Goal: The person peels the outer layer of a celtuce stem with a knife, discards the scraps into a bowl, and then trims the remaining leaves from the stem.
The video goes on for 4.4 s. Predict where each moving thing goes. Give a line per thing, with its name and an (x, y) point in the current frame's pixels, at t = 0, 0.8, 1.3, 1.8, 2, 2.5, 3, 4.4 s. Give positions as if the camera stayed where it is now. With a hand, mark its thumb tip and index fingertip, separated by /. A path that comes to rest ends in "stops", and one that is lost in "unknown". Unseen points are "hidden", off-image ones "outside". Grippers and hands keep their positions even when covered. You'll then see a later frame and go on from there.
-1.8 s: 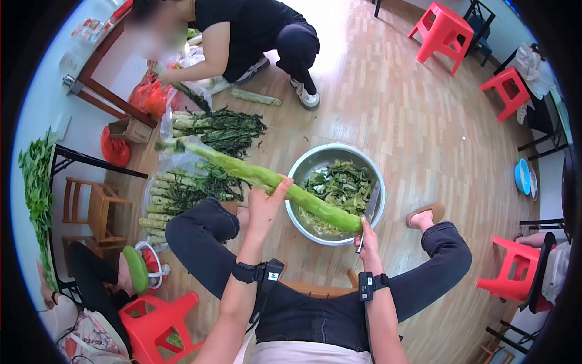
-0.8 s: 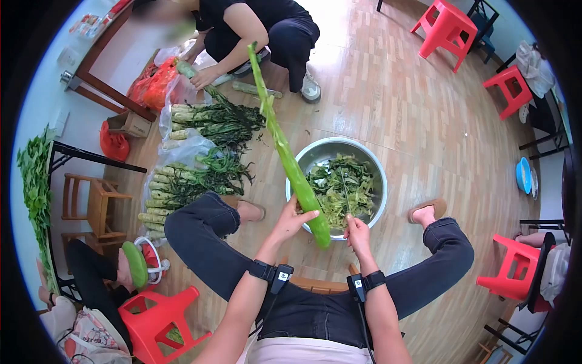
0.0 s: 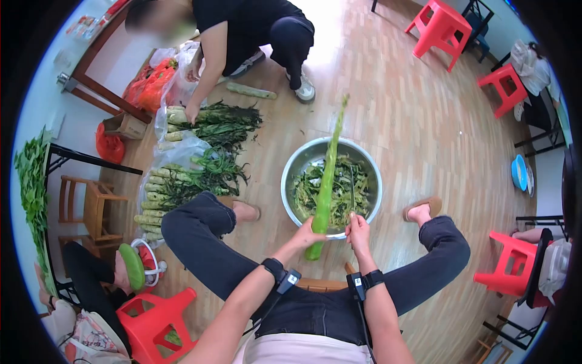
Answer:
long peeled green celtuce stem: (327, 184) (339, 191) (331, 186) (332, 190) (332, 189) (336, 189) (332, 191) (329, 195)
steel kitchen knife: (353, 202) (316, 207) (315, 212) (316, 212) (318, 208) (320, 207) (318, 208) (317, 198)
left hand: (327, 237)/(323, 217) (321, 238)/(322, 228) (319, 234)/(321, 225) (321, 237)/(324, 229) (320, 236)/(324, 229) (321, 236)/(326, 229) (321, 237)/(325, 230) (320, 241)/(321, 229)
right hand: (352, 213)/(347, 219) (330, 224)/(334, 222) (332, 226)/(337, 226) (335, 226)/(338, 226) (336, 225)/(339, 225) (336, 224)/(341, 223) (334, 224)/(344, 208) (330, 218)/(332, 206)

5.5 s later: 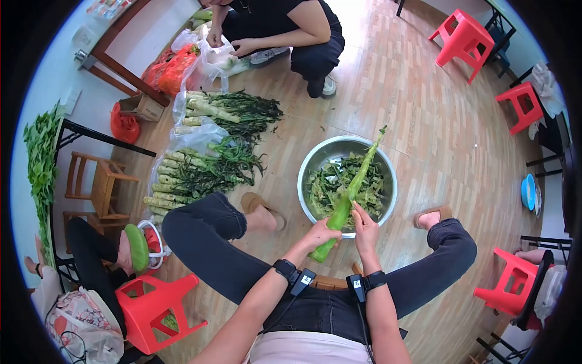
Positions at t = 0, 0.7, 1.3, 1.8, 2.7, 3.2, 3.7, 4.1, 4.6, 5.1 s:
steel kitchen knife: (349, 200) (390, 187) (339, 196) (361, 186) (333, 203) (340, 192) (343, 187) (373, 190) (341, 192) (351, 188)
right hand: (355, 212)/(358, 202) (387, 196)/(387, 188) (347, 217)/(353, 201) (360, 206)/(367, 194) (344, 222)/(349, 209) (349, 215)/(355, 202) (351, 210)/(355, 200) (372, 202)/(373, 196) (350, 214)/(358, 204) (354, 208)/(355, 202)

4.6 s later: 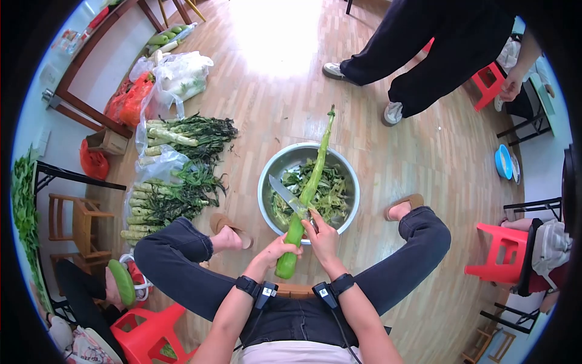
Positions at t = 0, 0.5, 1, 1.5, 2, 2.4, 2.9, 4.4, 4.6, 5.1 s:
long peeled green celtuce stem: (307, 195) (307, 196) (315, 188) (309, 187) (315, 198) (314, 205) (311, 211) (302, 219) stops
steel kitchen knife: (292, 201) (302, 196) (328, 184) (320, 194) (315, 198) (318, 190) (319, 192) (330, 190) (339, 185) (331, 192)
left hand: (300, 252)/(306, 238) (301, 252)/(307, 238) (301, 261)/(307, 243) (305, 237)/(303, 225) (292, 239)/(287, 223) (283, 241)/(282, 226) (282, 247)/(281, 230) (269, 251)/(272, 234) stops
right hand: (305, 222)/(312, 210) (308, 215)/(310, 209) (324, 204)/(328, 195) (307, 217)/(311, 209) (316, 216)/(321, 210) (324, 213)/(336, 200) (323, 214)/(336, 196) (334, 211)/(348, 193) (342, 208)/(355, 193) (333, 210)/(342, 195)

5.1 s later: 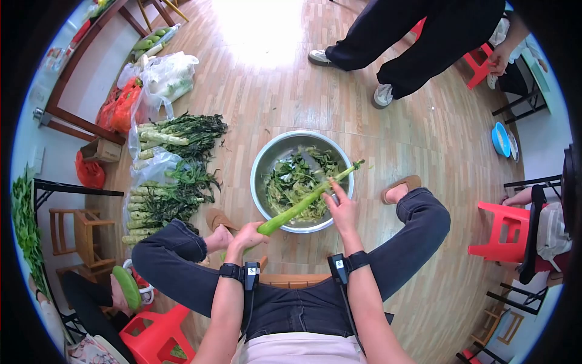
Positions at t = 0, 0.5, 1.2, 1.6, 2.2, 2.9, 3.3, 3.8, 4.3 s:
long peeled green celtuce stem: (298, 207) (302, 203) (301, 203) (301, 206) (307, 186) (285, 172) (274, 135) (284, 167) (290, 175)
steel kitchen knife: (321, 177) (325, 166) (308, 176) (320, 168) (334, 131) (376, 153) (354, 159) (307, 168) (283, 174)
left hand: (267, 241)/(267, 227) (270, 241)/(273, 228) (271, 245)/(275, 233) (269, 249)/(276, 235) (288, 215)/(286, 224) (271, 189)/(254, 181) (296, 147)/(294, 148) (263, 170)/(261, 167) (259, 179)/(272, 181)
right hand: (324, 196)/(332, 180) (330, 191)/(340, 175) (318, 198)/(325, 179) (326, 192)/(333, 174) (342, 161)/(352, 143) (362, 168)/(361, 160) (346, 184)/(345, 175) (304, 197)/(305, 188) (290, 204)/(293, 184)

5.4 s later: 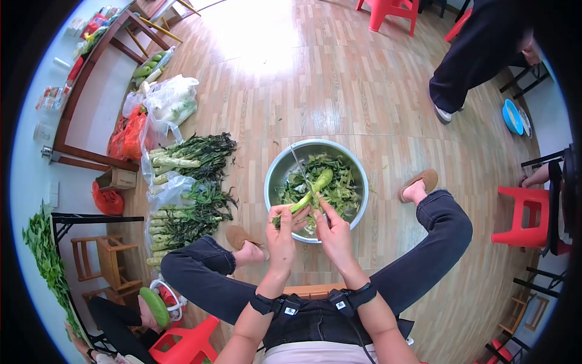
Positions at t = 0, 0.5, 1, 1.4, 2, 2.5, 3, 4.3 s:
long peeled green celtuce stem: (307, 197) (308, 197) (309, 201) (311, 202) (310, 197) (314, 201) (320, 208) (322, 210)
steel kitchen knife: (307, 182) (308, 179) (301, 204) (303, 200) (318, 184) (315, 211) (322, 228) (316, 224)
left hand: (282, 209)/(293, 204) (296, 216)/(298, 200) (296, 227)/(294, 217) (298, 227)/(296, 219) (299, 225)/(296, 215) (304, 236)/(305, 225) (311, 254)/(317, 241) (313, 258)/(319, 247)
right hand: (314, 214)/(319, 198) (316, 203)/(319, 196) (315, 227)/(315, 215) (317, 222)/(317, 212) (326, 208)/(329, 202) (332, 221)/(333, 215) (338, 236)/(340, 228) (334, 235)/(334, 227)

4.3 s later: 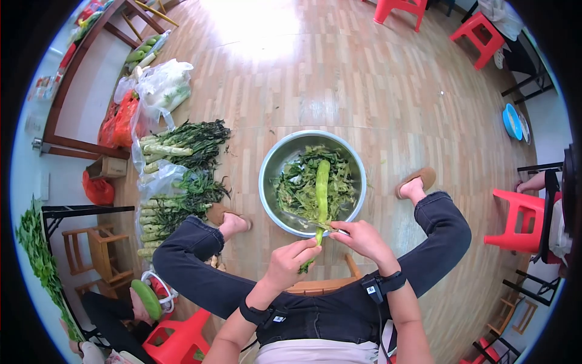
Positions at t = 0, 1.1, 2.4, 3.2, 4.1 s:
long peeled green celtuce stem: (323, 209) (320, 206) (318, 205) (312, 197) (311, 199)
steel kitchen knife: (316, 223) (316, 214) (315, 213) (331, 194) (300, 202)
left hand: (312, 260)/(319, 249) (311, 255)/(315, 247) (311, 256)/(317, 247) (300, 226)/(301, 213) (291, 219)/(285, 214)
right hand: (334, 235)/(333, 227) (331, 227)/(332, 218) (332, 224)/(333, 217) (339, 207)/(343, 200) (319, 229)/(319, 216)

